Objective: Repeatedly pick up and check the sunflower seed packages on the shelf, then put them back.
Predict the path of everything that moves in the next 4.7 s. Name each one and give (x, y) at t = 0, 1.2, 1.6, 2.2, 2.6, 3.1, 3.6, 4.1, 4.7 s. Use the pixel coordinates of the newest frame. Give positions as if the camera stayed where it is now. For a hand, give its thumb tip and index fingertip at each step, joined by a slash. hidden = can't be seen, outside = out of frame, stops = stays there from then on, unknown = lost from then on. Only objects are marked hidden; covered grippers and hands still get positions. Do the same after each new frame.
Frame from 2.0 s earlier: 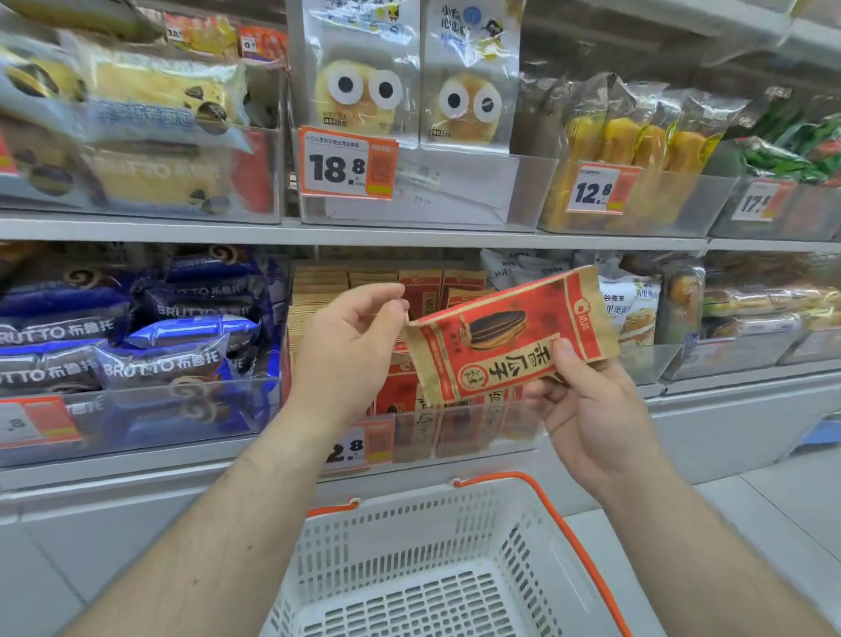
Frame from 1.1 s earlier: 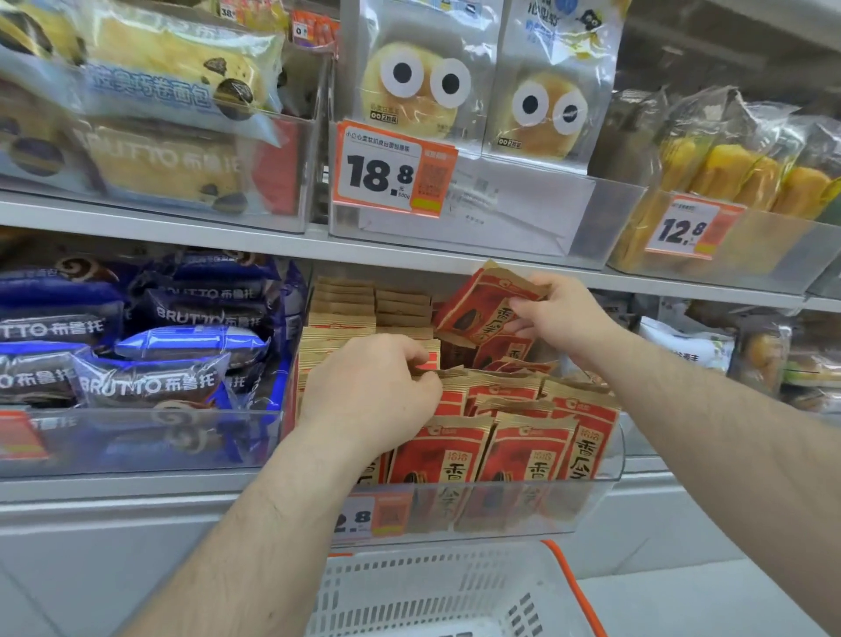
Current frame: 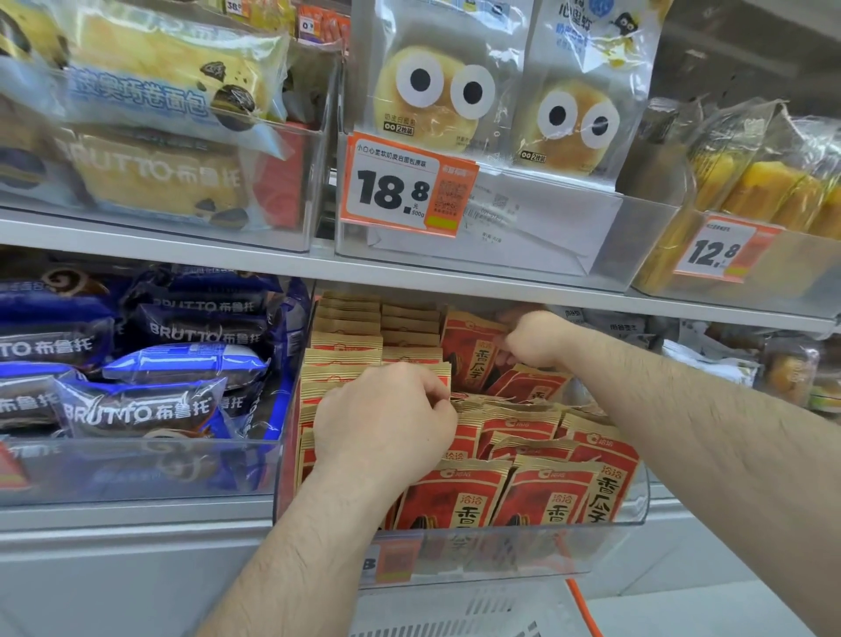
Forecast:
red sunflower seed packet: (473, 348) (459, 335) (466, 341) stops
red sunflower seed packet: hidden (475, 382) (484, 381) (557, 326) (701, 510) outside outside outside outside
left hand: (448, 386)/(453, 385) (452, 388)/(452, 387) (451, 389)/(450, 390) (473, 392)/(479, 364) (546, 390)/(552, 378) (588, 492)/(592, 506) (550, 541)/(557, 547) (557, 568)/(556, 554) (541, 553)/(558, 567)
right hand: (502, 343)/(496, 348) (467, 340)/(476, 341) (502, 346)/(495, 348) (622, 277)/(618, 297) (697, 343)/(687, 374) (610, 534)/(606, 556) (617, 536)/(577, 571) (611, 545)/(570, 581) (607, 571)/(577, 600)

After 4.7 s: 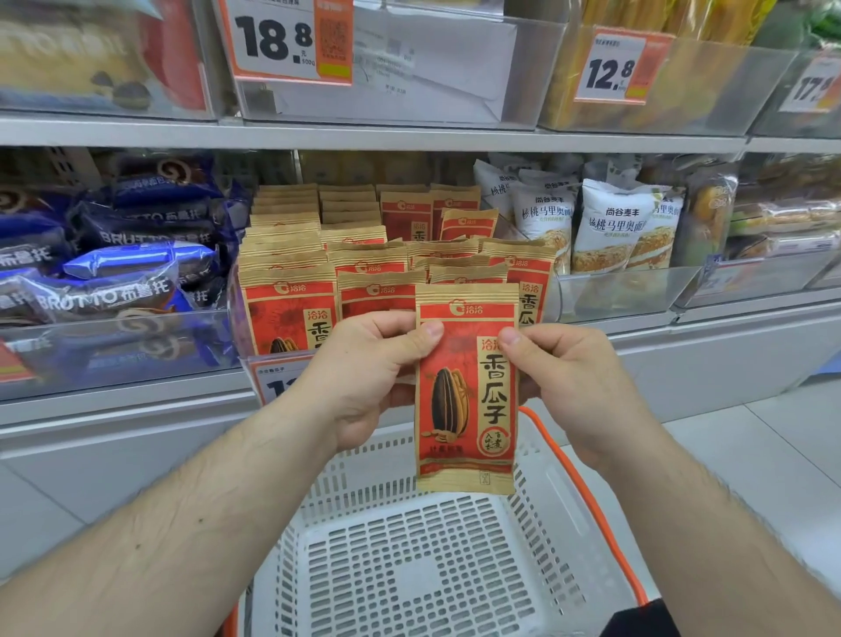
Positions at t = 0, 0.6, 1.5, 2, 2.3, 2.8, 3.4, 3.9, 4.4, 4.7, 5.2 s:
red sunflower seed packet: (465, 389) (471, 340) (462, 319) (446, 379) (454, 392) (468, 421) (442, 360) (436, 354) (448, 395) (462, 423) (454, 405)
left hand: (445, 324)/(458, 331) (450, 347)/(465, 338) (430, 336)/(450, 313) (491, 374)/(466, 318) (496, 385)/(482, 335) (475, 370)/(497, 376) (463, 322)/(452, 309) (428, 314)/(439, 305) (454, 361)/(475, 341) (467, 377)/(507, 352) (441, 319)/(467, 333)
right hand: (501, 332)/(479, 357) (500, 342)/(471, 354) (479, 423)/(462, 365) (472, 372)/(452, 364) (477, 348)/(476, 375) (481, 354)/(474, 380) (475, 425)/(489, 437) (470, 417)/(481, 450) (476, 388)/(487, 385) (491, 347)/(468, 344) (493, 330)/(491, 360)

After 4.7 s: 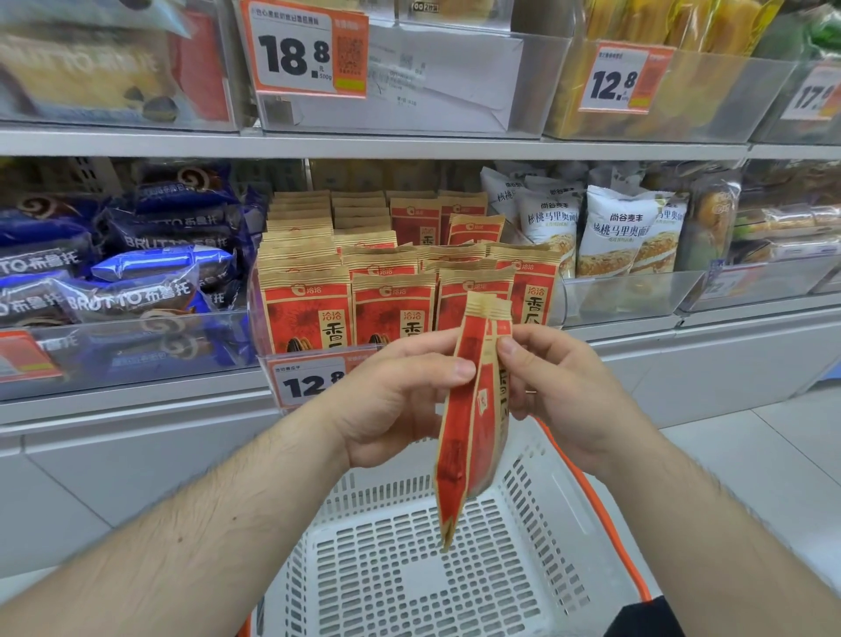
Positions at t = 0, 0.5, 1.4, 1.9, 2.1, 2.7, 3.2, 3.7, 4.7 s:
red sunflower seed packet: (473, 414) (465, 399) (461, 388) (477, 329) (469, 328) (464, 375) (471, 436) (471, 424) (451, 362)
left hand: (477, 374)/(514, 351) (451, 319)/(476, 333) (428, 295)/(464, 311) (450, 341)/(465, 320) (444, 332)/(462, 315) (498, 388)/(477, 336) (487, 382)/(487, 339) (482, 372)/(479, 324) (441, 310)/(417, 280)
right hand: (499, 346)/(477, 344) (500, 330)/(498, 359) (484, 360)/(486, 383) (499, 362)/(487, 345) (489, 395)/(474, 352) (464, 404)/(462, 369) (485, 354)/(473, 383) (489, 354)/(482, 382) (479, 440)/(482, 452)

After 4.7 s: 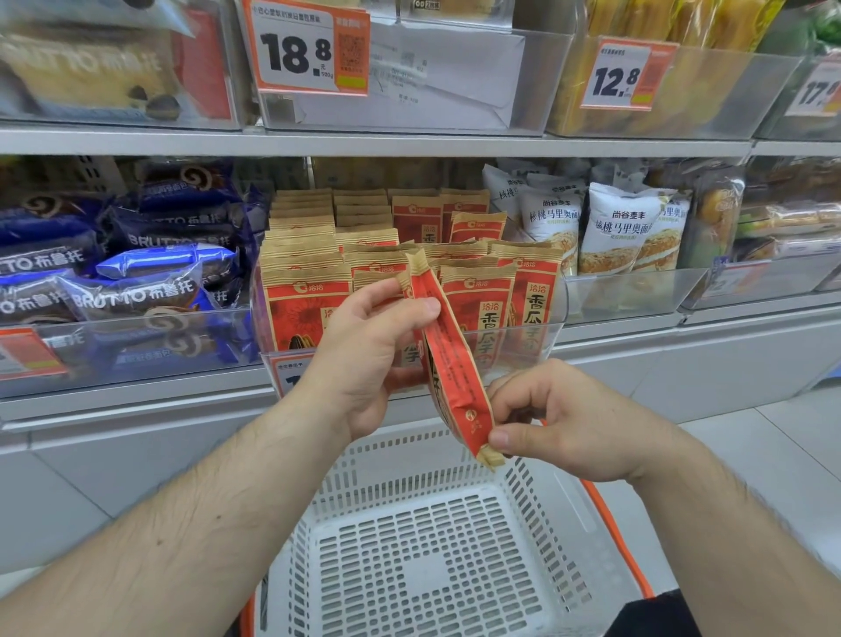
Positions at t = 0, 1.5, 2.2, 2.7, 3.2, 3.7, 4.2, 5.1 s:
red sunflower seed packet: (452, 359) (454, 326) (446, 178) (430, 231) (426, 244) (421, 232) (420, 225) (420, 225)
red sunflower seed packet: hidden hidden hidden hidden hidden hidden (440, 249) (453, 149)
left hand: (442, 307)/(419, 277) (395, 242)/(415, 233) (396, 252)/(385, 224) (406, 269)/(389, 237) (404, 263)/(386, 238) (405, 262)/(385, 236) (406, 263)/(386, 237) (396, 251)/(377, 215)
right hand: (481, 437)/(483, 448) (488, 320)/(488, 312) (468, 172)/(468, 154) (437, 223)/(439, 202) (427, 239)/(449, 224) (428, 218)/(441, 221) (418, 223)/(428, 213) (521, 93)/(510, 110)

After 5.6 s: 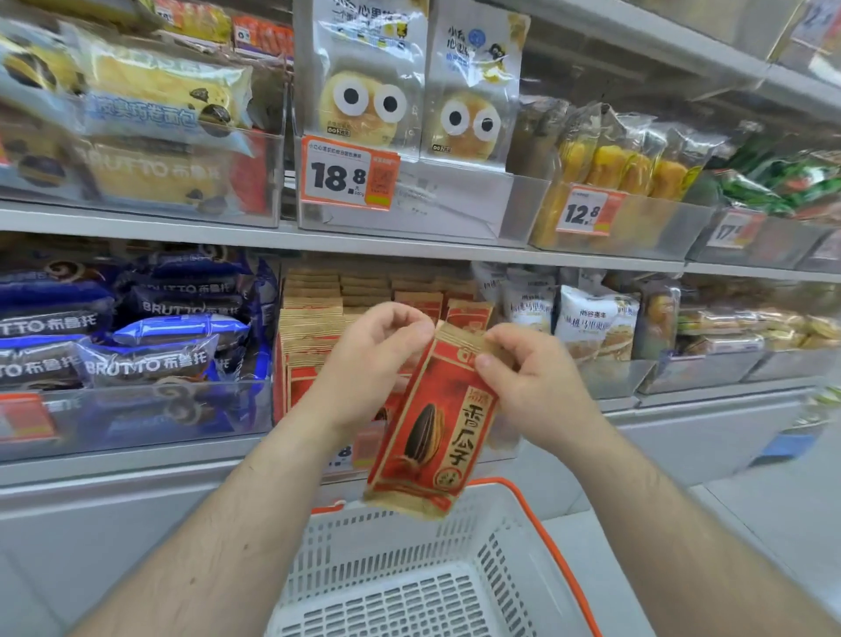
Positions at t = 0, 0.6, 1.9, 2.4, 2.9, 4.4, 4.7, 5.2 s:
red sunflower seed packet: (438, 420) (454, 487) (468, 473) (478, 458) (476, 416) (475, 517) (477, 515) (453, 442)
left hand: (426, 325)/(433, 334) (434, 384)/(456, 398) (450, 409)/(453, 409) (470, 437)/(470, 426) (462, 424)/(467, 411) (486, 471)/(508, 467) (487, 469)/(503, 472) (456, 413)/(443, 374)
right hand: (475, 353)/(474, 366) (488, 400)/(480, 406) (500, 406)/(481, 419) (502, 414)/(484, 437) (504, 441)/(478, 430) (484, 449)/(483, 477) (485, 448)/(482, 472) (470, 521)/(479, 538)

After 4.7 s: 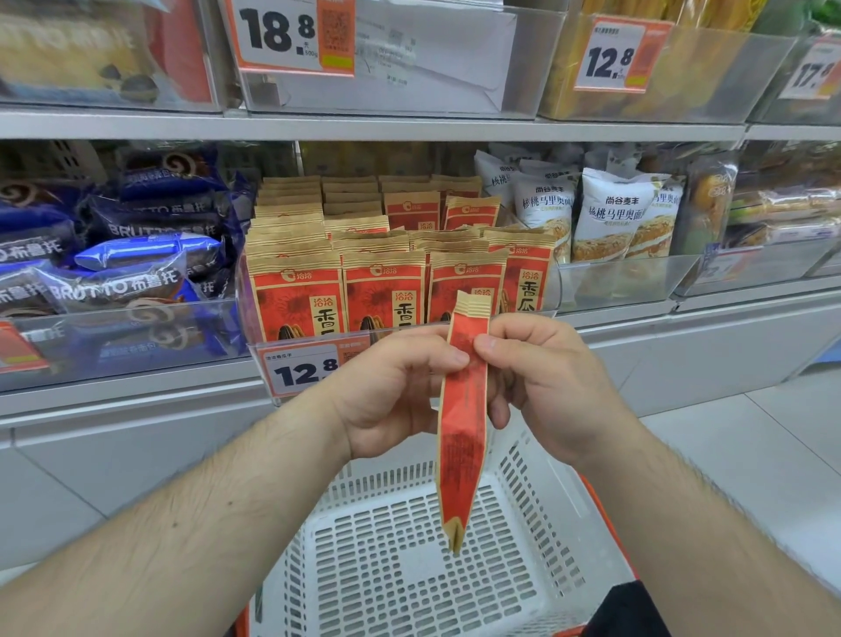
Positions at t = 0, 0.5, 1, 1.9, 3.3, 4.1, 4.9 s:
red sunflower seed packet: (463, 418) (438, 343) (438, 353) (450, 364) (470, 334) (445, 338) (465, 406)
left hand: (472, 367)/(494, 371) (435, 306)/(425, 268) (445, 324)/(446, 290) (425, 298)/(452, 304) (446, 318)/(463, 305) (486, 342)/(449, 295) (472, 357)/(465, 323)
right hand: (472, 345)/(469, 372) (461, 426)/(471, 443) (453, 425)/(469, 443) (462, 346)/(458, 348) (479, 357)/(473, 335) (446, 421)/(449, 344) (479, 327)/(474, 362)

